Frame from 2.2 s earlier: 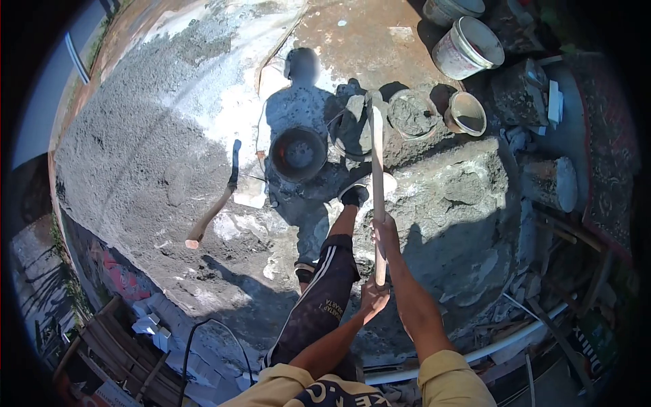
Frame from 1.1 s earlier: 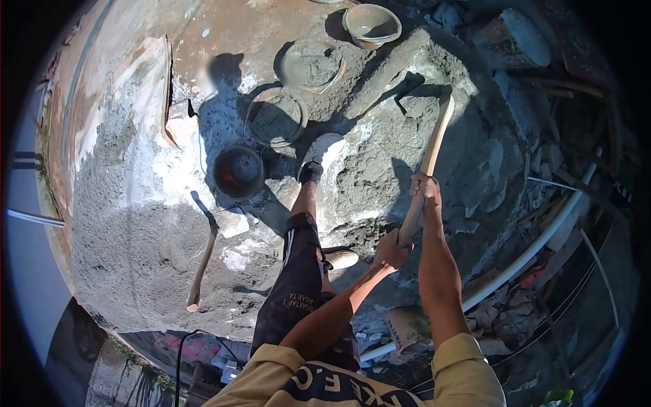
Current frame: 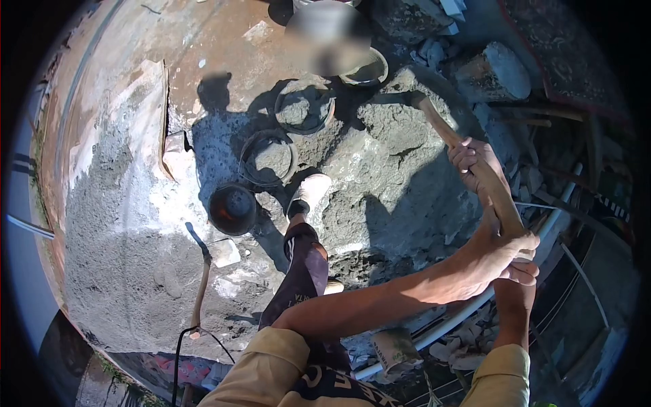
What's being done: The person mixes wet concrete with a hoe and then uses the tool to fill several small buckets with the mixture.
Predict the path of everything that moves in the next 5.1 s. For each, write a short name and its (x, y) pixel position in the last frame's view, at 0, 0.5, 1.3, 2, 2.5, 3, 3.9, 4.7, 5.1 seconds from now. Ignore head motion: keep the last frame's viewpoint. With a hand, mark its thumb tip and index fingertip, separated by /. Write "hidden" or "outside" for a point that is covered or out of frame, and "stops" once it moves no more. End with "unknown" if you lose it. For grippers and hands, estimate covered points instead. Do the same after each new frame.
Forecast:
hoe with long wooden handle: (455, 140) (373, 106) (454, 162) (394, 223) (419, 199) (447, 121) (437, 171) (379, 275) (334, 366)
left hand: (534, 232)/(519, 221) (362, 198)/(358, 191) (402, 234)/(400, 225) (393, 294)/(385, 290) (487, 241)/(484, 246) (502, 238)/(493, 228) (402, 270)/(399, 260) (409, 345)/(405, 345) outside
right hand: (462, 141)/(453, 144) (360, 135)/(359, 137) (430, 179)/(429, 181) (393, 235)/(386, 236) (430, 200)/(428, 206) (450, 132)/(448, 134) (415, 199)/(417, 201) (384, 274)/(384, 275) (365, 340)/(361, 339)

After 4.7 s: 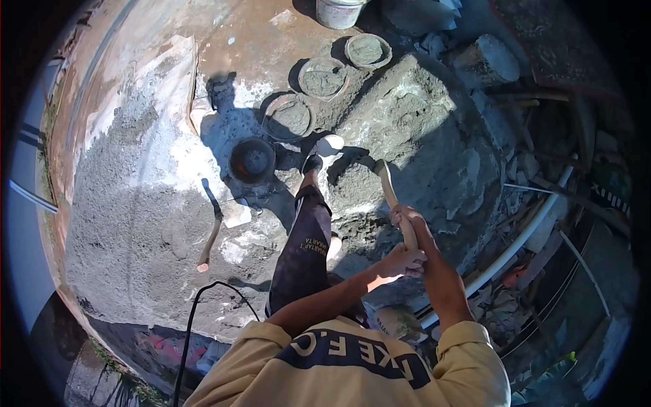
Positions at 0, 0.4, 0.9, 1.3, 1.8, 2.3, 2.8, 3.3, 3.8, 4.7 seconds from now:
hoe with long wooden handle: (392, 198) (360, 242) (260, 227) (252, 226) (312, 247) (413, 215) (418, 196) (395, 202) (402, 205) (238, 231)
left hand: (425, 255)/(421, 257) (426, 295)/(419, 296) (308, 307)/(301, 291) (278, 307)/(273, 302) (283, 335)/(278, 328) (353, 261)/(350, 256) (379, 219)/(374, 215) (362, 248)/(354, 245) (412, 249)/(406, 251) (261, 323)/(264, 304)
right hand: (394, 208)/(394, 210) (387, 219)/(384, 219) (273, 233)/(276, 235) (258, 260)/(261, 261) (287, 272)/(290, 272) (387, 217)/(386, 219) (409, 194)/(408, 198) (391, 202)/(381, 198) (392, 194)/(396, 197) (250, 198)/(255, 199)

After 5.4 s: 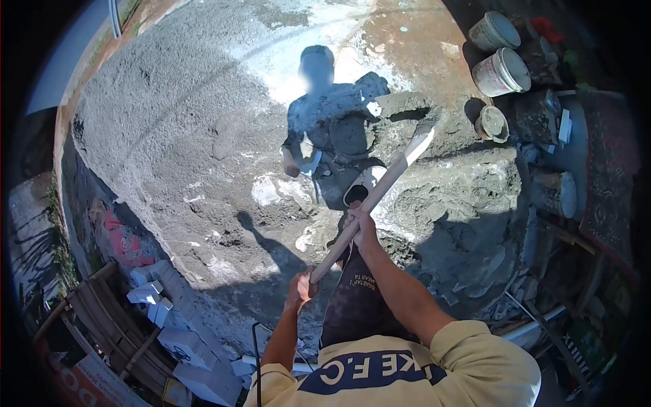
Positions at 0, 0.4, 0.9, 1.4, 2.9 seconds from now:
hoe with long wooden handle: (381, 188) (449, 227) (472, 270) (469, 251) (458, 268)
left hand: (315, 280)/(313, 273) outside/(131, 308) (107, 353)/(106, 337) (150, 290)/(157, 292) (217, 271)/(214, 257)
right hand: (351, 210)/(354, 211) (445, 217)/(444, 217) (467, 260)/(469, 264) (471, 259)/(466, 253) (459, 270)/(454, 273)

